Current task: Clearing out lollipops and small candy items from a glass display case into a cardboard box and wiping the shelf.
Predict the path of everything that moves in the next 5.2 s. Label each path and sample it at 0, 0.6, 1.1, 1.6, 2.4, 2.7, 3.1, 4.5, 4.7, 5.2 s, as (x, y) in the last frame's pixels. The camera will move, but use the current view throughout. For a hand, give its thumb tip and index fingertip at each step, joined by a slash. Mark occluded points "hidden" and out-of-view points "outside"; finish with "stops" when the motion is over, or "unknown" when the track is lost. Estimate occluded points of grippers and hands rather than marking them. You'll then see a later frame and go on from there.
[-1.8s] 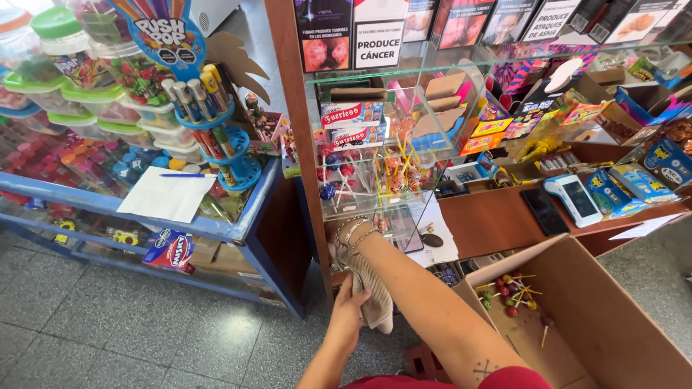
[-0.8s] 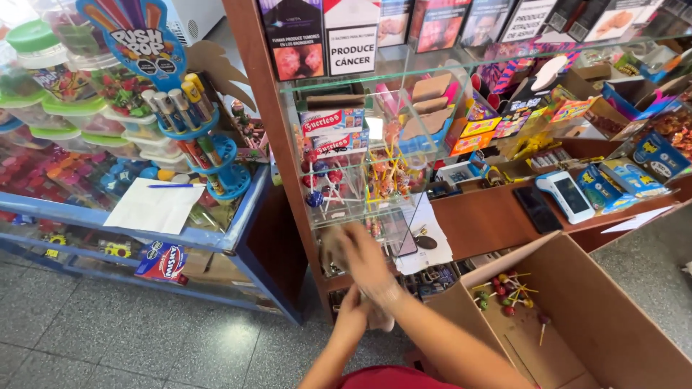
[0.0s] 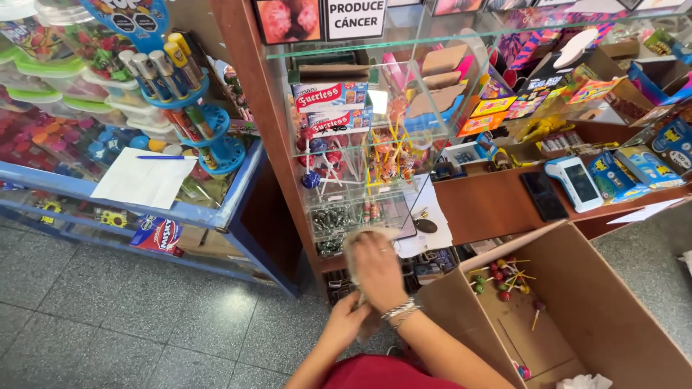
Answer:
beige cleaning cloth: (357, 270) (374, 276) (383, 279) (392, 292) (393, 277) (390, 270) (388, 275) (400, 271) (410, 278) (398, 305)
left hand: (370, 305)/(373, 309) (369, 306)/(374, 305) (379, 274)/(384, 258) (389, 271)/(395, 255) (391, 273)/(399, 266) (388, 269)/(387, 250) (386, 273)/(385, 255) (409, 289)/(403, 284) (408, 285)/(410, 283) (392, 285)/(404, 294)
right hand: (354, 254)/(351, 244) (385, 245)/(382, 231) (370, 231)/(373, 220) (366, 212)/(369, 225) (373, 223)/(374, 233) (362, 211)/(367, 218) (368, 232)/(369, 203) (419, 287)/(410, 272) (425, 288)/(426, 258) (426, 284)/(427, 276)

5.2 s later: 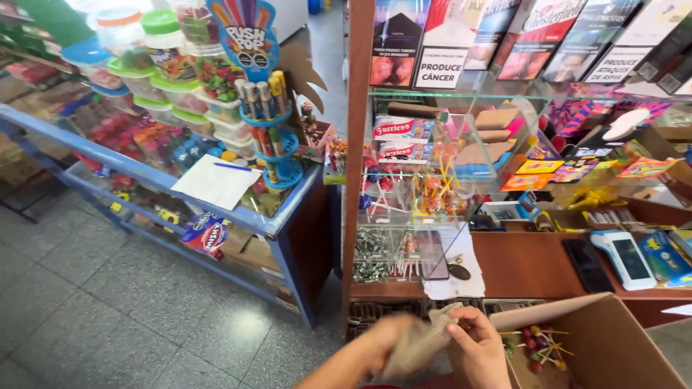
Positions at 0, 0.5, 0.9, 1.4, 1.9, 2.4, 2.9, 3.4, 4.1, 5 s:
beige cleaning cloth: (419, 343) (425, 316) (412, 290) (432, 290) (411, 292) (406, 293) (413, 283) (419, 273) (428, 288) (531, 278)
right hand: (451, 327)/(453, 318) (458, 322)/(440, 310) (421, 345)/(418, 341) (438, 299)/(431, 296) (412, 294)/(408, 291) (402, 299)/(400, 295) (402, 303)/(400, 301) (394, 292)/(393, 289) (396, 331)/(393, 316) (562, 279)/(563, 269)

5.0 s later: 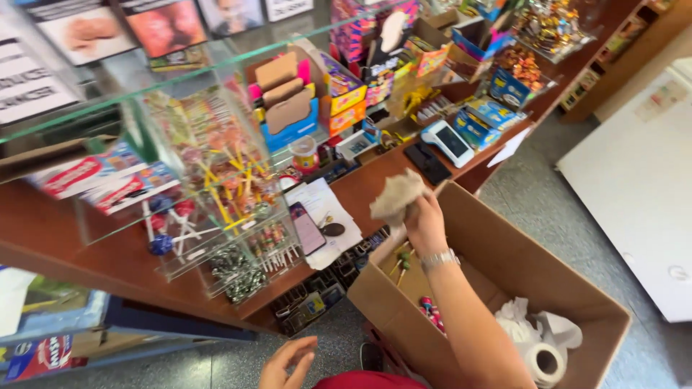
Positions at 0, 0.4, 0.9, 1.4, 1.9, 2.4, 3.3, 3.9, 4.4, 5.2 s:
crumpled white paper towel: (515, 320) (515, 320) (526, 308) (504, 294) (366, 329) (248, 301) hidden hidden hidden (234, 266)
left hand: (313, 350)/(319, 339) (300, 371)/(303, 356) (339, 350)/(347, 338) (328, 353)/(332, 344) (370, 332)/(362, 288) (291, 329)/(282, 304) (190, 340)/(175, 317) (174, 285)/(125, 265) (181, 283)/(134, 263) (181, 285)/(129, 263)
right hand: (411, 193)/(409, 183) (460, 230)/(454, 227) (527, 311)/(542, 308) (503, 304)/(506, 299) (399, 310)/(393, 307) (313, 284)/(304, 262) (283, 228)/(281, 232) (281, 224)/(277, 220) (266, 232)/(261, 200) (293, 251)/(264, 246)

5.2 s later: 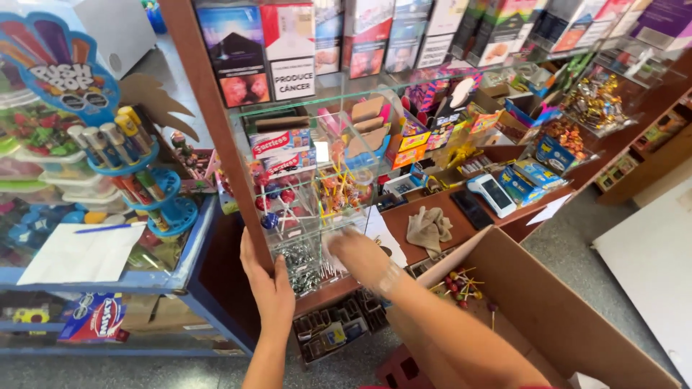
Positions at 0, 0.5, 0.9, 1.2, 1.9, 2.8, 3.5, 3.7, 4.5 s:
crumpled white paper towel: (333, 240) (366, 188) (366, 199) (367, 227) (350, 259) (364, 316) (374, 296) (383, 291) (343, 296)
left hand: (278, 254)/(245, 228) (278, 259)/(239, 230) (277, 258)/(242, 228) (278, 254)/(244, 224) (314, 294)/(281, 266) (363, 330)/(360, 310) (356, 337)/(357, 335) (354, 334)/(352, 337) (333, 296)/(343, 297)
right hand: (351, 257)/(327, 248) (363, 217)/(361, 212) (359, 222)/(354, 213) (358, 235)/(353, 229) (358, 271)/(348, 249) (387, 311)/(376, 291) (393, 298)/(399, 285) (403, 292)/(404, 276) (368, 316)/(369, 306)

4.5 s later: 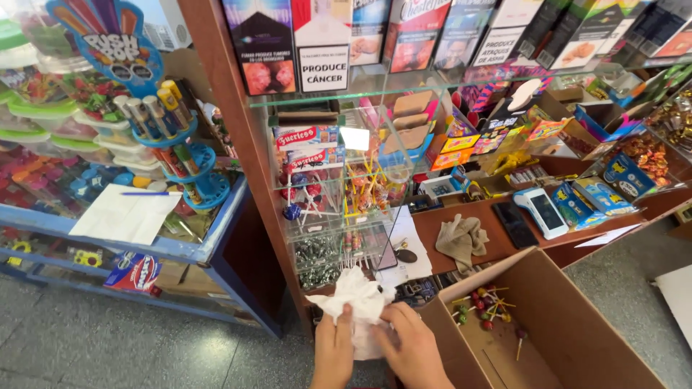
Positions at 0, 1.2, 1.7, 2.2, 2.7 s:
crumpled white paper towel: (356, 306) (362, 311) (359, 315) (347, 252) hidden
left hand: (345, 305)/(355, 306) (367, 325)/(354, 297) (361, 322)/(355, 305) (365, 336)/(372, 328) (346, 342)/(355, 337)
right hand: (378, 332)/(382, 321) (394, 323)/(382, 306) (360, 354)/(380, 293) (374, 266)/(355, 241) (364, 239)/(366, 250)

